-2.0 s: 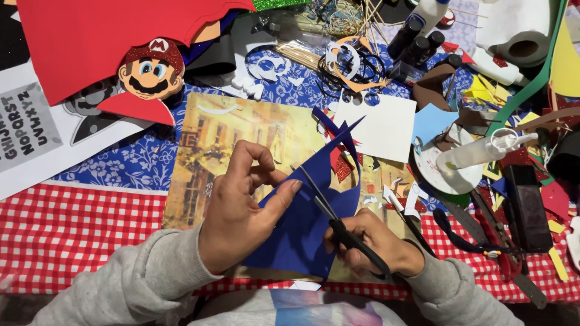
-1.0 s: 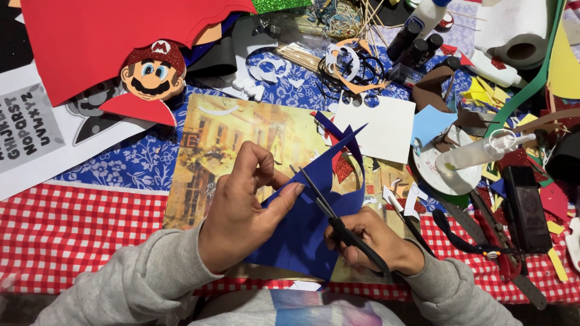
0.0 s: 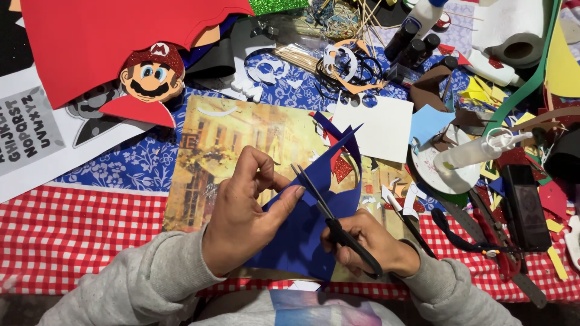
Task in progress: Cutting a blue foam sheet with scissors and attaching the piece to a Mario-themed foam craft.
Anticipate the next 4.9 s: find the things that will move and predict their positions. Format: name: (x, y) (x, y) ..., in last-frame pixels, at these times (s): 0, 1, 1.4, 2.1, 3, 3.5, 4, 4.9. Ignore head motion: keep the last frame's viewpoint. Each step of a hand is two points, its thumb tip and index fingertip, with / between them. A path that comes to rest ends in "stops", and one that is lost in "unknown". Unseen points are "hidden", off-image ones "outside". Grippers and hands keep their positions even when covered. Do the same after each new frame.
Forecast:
blue foam sheet: (304, 225) (311, 222) (315, 220) (319, 218) (342, 209) (346, 211) (345, 211) (322, 222)
left hand: (298, 190)/(273, 174) (305, 198)/(281, 183) (307, 204)/(283, 192) (309, 204)/(285, 192) (312, 201)/(309, 205) (312, 204)/(306, 208) (314, 204)/(305, 209) (309, 205)/(305, 204)
right hand: (342, 256)/(330, 252) (346, 254)/(321, 252) (348, 257)/(319, 252) (343, 256)/(317, 253) (346, 255)/(310, 253) (339, 259)/(322, 260) (335, 258)/(319, 257) (339, 255)/(320, 255)

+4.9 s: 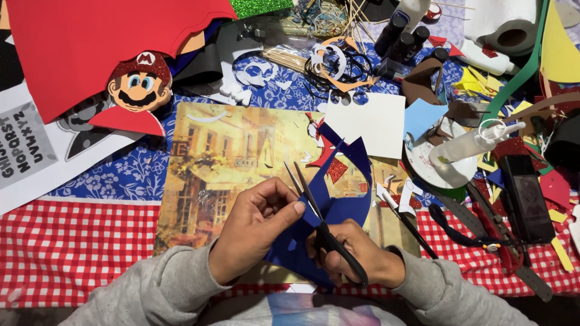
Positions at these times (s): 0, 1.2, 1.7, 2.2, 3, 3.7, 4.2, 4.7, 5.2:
black-handled scissors: (322, 226) (365, 172) (373, 160) (350, 156) (349, 148) (323, 181) (312, 190) (303, 190) (302, 193)
blue foam sheet: (310, 226) (285, 254) stops
blue glitter overalls piece: hidden (271, 163) (280, 206) (281, 198) (291, 187) (282, 227) (283, 229) stops
foam Mario figure: (138, 93) (138, 93) (138, 93) (138, 93) (141, 82) (280, 197) stops
left hand: (300, 208)/(297, 207) (262, 165)/(259, 161) (283, 230)/(292, 230) (232, 190)/(219, 161) (143, 126)/(118, 82) (264, 239)/(256, 202) (273, 243)/(263, 208) (266, 255)/(273, 234) (268, 245)/(270, 229)
right hand: (332, 258)/(316, 257) (385, 201)/(339, 211) (322, 209)/(324, 182) (309, 204)/(323, 180) (313, 189)/(324, 172) (303, 223)/(310, 200) (299, 227)/(310, 209) stops

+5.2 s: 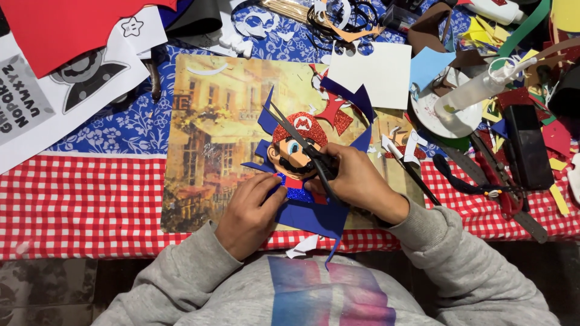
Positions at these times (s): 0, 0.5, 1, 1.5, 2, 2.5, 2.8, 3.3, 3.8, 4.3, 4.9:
black-handled scissors: (314, 154) (324, 159) (311, 195) (316, 220) (308, 221) (308, 218) (306, 219) (345, 181) (351, 171) (367, 154) (339, 167)
blue glitter overalls piece: (297, 193) (297, 192) (293, 188) (293, 194) (290, 193) (290, 194) (290, 193) (294, 195) (293, 196) (229, 129) (230, 133)
foam Mario figure: (296, 155) (296, 156) (299, 156) (297, 158) (297, 158) (295, 159) (294, 159) (295, 160) (296, 160) (221, 93) (225, 100)
left hand: (281, 205)/(283, 188) (288, 203)/(283, 187) (280, 203)/(283, 189) (286, 202)/(281, 185) (285, 201)/(278, 178) (285, 204)/(279, 181) (285, 203)/(280, 180) (284, 202)/(280, 182) (281, 202)/(278, 182) (225, 139)/(212, 121) (227, 145)/(215, 126)
right hand: (308, 189)/(319, 168) (328, 184)/(329, 158) (315, 207)/(315, 178) (320, 214)/(312, 198) (318, 216)/(309, 199) (317, 216)/(307, 198) (317, 214)/(307, 198) (333, 188)/(345, 173) (342, 184)/(350, 169) (353, 171)/(364, 156) (333, 180)/(340, 162)

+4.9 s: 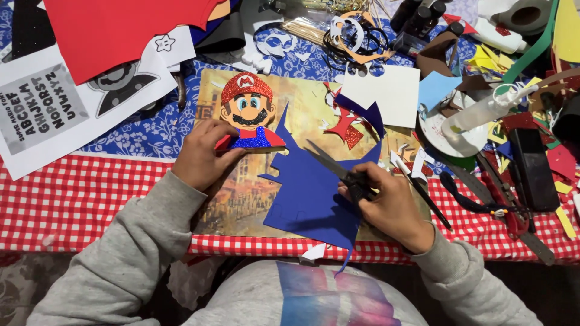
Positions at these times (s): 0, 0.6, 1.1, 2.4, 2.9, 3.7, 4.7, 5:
black-handled scissors: (350, 178) (396, 173) (389, 175) (523, 146) (533, 168) (363, 206) stops
blue foam sheet: (313, 195) (313, 195) (331, 190) (391, 141) (362, 97) (375, 113) (383, 118) (386, 125)
left hand: (245, 152)/(235, 135) (278, 209)/(276, 186) (296, 230)/(296, 208) (328, 204)/(313, 144) (325, 167)/(326, 147) (345, 178)/(344, 163) stops
right hand: (344, 190)/(351, 174) (380, 193)/(390, 180) (374, 202)/(381, 185) (437, 162)/(466, 149) (482, 174)/(481, 153) (373, 247)/(337, 219) (369, 245)/(351, 228) (377, 249)/(349, 226)

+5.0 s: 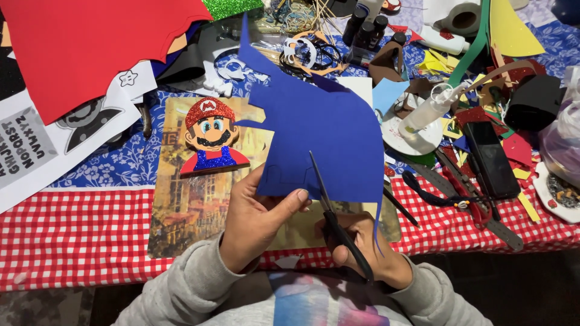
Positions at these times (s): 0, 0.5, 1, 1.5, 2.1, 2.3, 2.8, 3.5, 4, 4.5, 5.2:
black-handled scissors: (330, 216) (330, 219) (329, 219) (328, 218) (326, 218) (326, 219) (326, 219) (326, 222) (386, 252) (342, 229) (339, 226)
blue foam sheet: (322, 138) (317, 140) (319, 140) (322, 143) (317, 145) (319, 146) (319, 146) (323, 147) (311, 154) (329, 160) (337, 162)
left hand: (302, 193)/(302, 179) (301, 195)/(296, 158) (302, 196)/(297, 159) (307, 202)/(300, 167) (308, 204)/(301, 170) (310, 208)/(304, 178) (309, 208)/(306, 181) (309, 209)/(300, 177) (284, 201)/(284, 151) (303, 220)/(308, 167) (302, 218)/(297, 150)
right hand: (340, 253)/(321, 236) (344, 254)/(324, 242) (338, 254)/(330, 251) (338, 257)/(314, 247) (333, 258)/(316, 255) (334, 259)/(314, 254) (331, 257)/(320, 259) (327, 257)/(315, 254) (411, 292)/(385, 286) (363, 265)/(332, 256) (358, 257)/(331, 248)

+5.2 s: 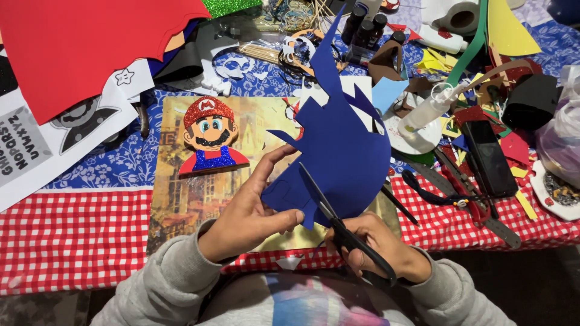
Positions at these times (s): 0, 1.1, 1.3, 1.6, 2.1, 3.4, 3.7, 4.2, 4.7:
black-handled scissors: (337, 225) (344, 227) (339, 219) (336, 217) (337, 216) (355, 215) (358, 210) (361, 211) (361, 214)
blue foam sheet: (335, 161) (352, 178) (345, 179) (344, 179) (345, 179) (336, 184) (336, 183) (335, 186) (333, 189)
left hand: (301, 217)/(296, 149) (296, 202)/(301, 187) (302, 200)/(299, 180) (300, 201)/(284, 173) (300, 201)/(281, 174) (294, 198)/(266, 166) (293, 198)/(266, 161) (295, 201)/(268, 163) (296, 205)/(272, 167)
right hand: (357, 256)/(329, 247) (345, 272)/(334, 249) (354, 255)/(333, 243) (355, 253)/(333, 242) (354, 253)/(335, 242) (375, 255)/(362, 236) (377, 249)/(366, 225) (381, 249)/(369, 220) (383, 253)/(372, 224)

